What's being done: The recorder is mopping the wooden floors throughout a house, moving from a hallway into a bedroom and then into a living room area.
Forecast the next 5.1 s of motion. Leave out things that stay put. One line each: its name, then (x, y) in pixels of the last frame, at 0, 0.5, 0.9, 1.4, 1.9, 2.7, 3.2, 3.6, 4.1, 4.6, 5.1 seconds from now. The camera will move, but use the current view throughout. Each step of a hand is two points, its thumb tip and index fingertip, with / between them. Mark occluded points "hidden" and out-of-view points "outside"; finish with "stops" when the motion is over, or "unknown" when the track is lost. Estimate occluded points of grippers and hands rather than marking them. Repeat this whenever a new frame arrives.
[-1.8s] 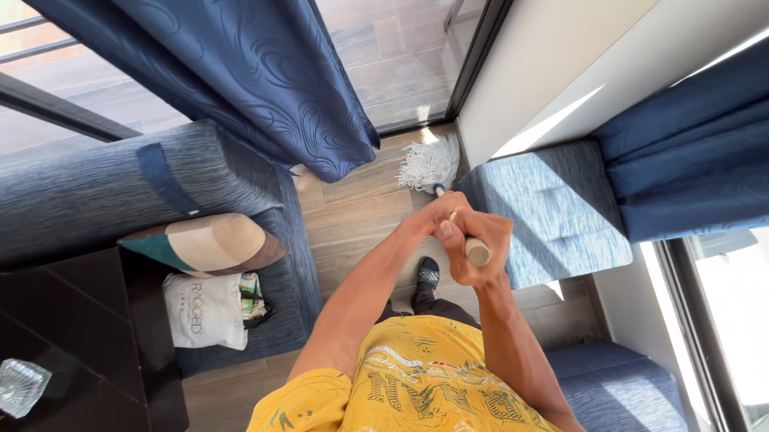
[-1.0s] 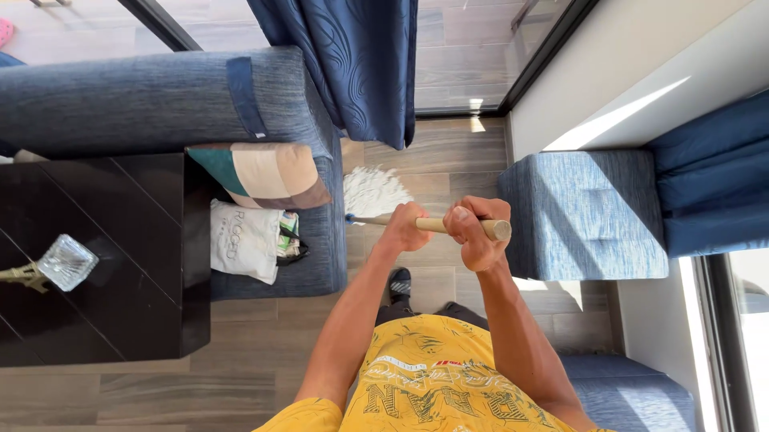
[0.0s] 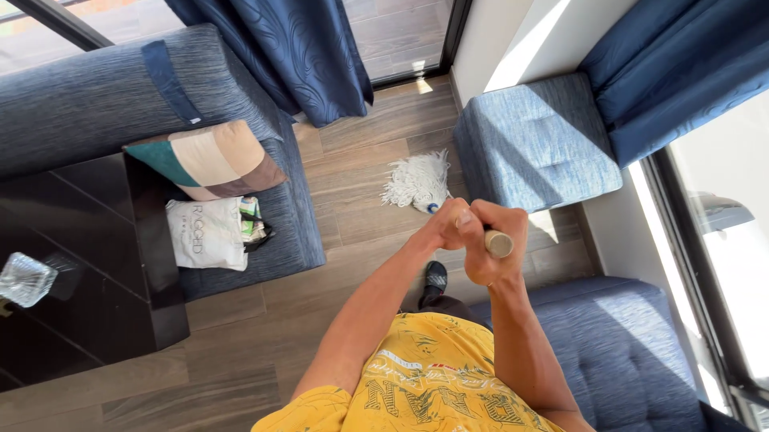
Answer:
white string mop with wooden handle: (428, 202) (344, 256) (388, 297) (535, 323) (561, 332) (353, 412) outside outside outside outside outside
left hand: (475, 234)/(465, 227) (404, 261)/(397, 264) (466, 299)/(453, 302) (566, 339)/(556, 332) (543, 355)/(536, 351) (417, 382)/(409, 388) outside outside outside outside outside
right hand: (464, 213)/(482, 241) (419, 266)/(423, 294) (503, 323)/(514, 354) (591, 402)/(598, 413) (525, 376)/(542, 396) outside outside outside outside outside outside

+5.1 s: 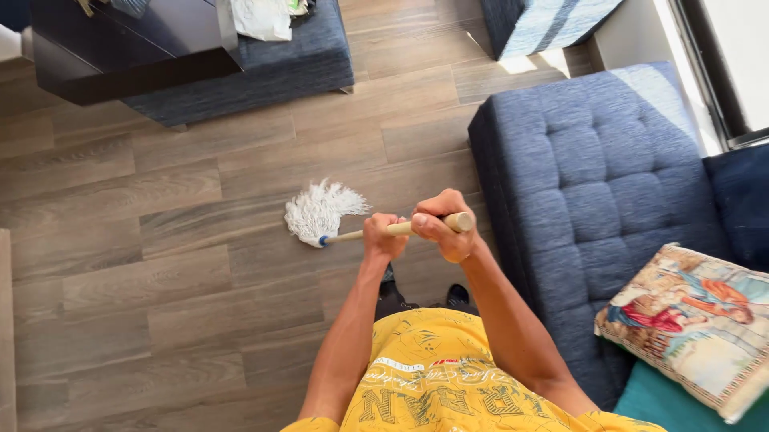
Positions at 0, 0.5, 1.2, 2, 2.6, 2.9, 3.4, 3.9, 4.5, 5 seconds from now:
white string mop with wooden handle: (341, 236) (487, 218) (445, 293) (434, 386) (556, 415) outside outside outside outside outside
left hand: (407, 216)/(399, 229) (508, 239)/(489, 248) (481, 300)/(474, 295) (498, 338)/(488, 350) (580, 406)/(571, 404) (541, 431)/(530, 419) outside outside outside outside
right hand: (420, 215)/(437, 234) (508, 299)/(532, 307) (497, 341)/(514, 357) (567, 431)/outside outside outside outside outside outside outside

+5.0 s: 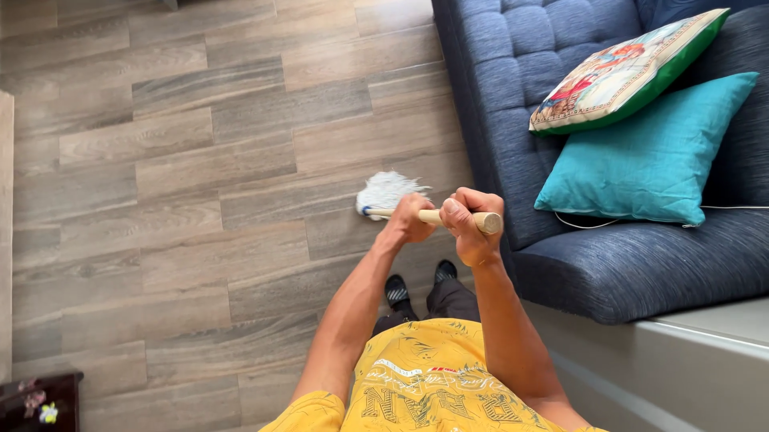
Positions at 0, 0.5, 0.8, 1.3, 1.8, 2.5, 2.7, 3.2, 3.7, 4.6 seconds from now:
white string mop with wooden handle: (381, 209) (371, 276) (441, 275) (515, 284) (448, 332) (394, 430) outside outside outside outside
left hand: (435, 218)/(431, 219) (434, 246)/(429, 258) (500, 256)/(485, 270) (535, 287)/(531, 292) (480, 327)/(470, 321) (455, 368)/(452, 374) (501, 379)/(494, 389) (551, 404)/(558, 406) outside outside
right hand: (449, 201)/(461, 224) (466, 254)/(478, 274) (539, 302)/(542, 310) (546, 346)/(565, 356) (492, 401)/(511, 407) outside outside outside outside outside

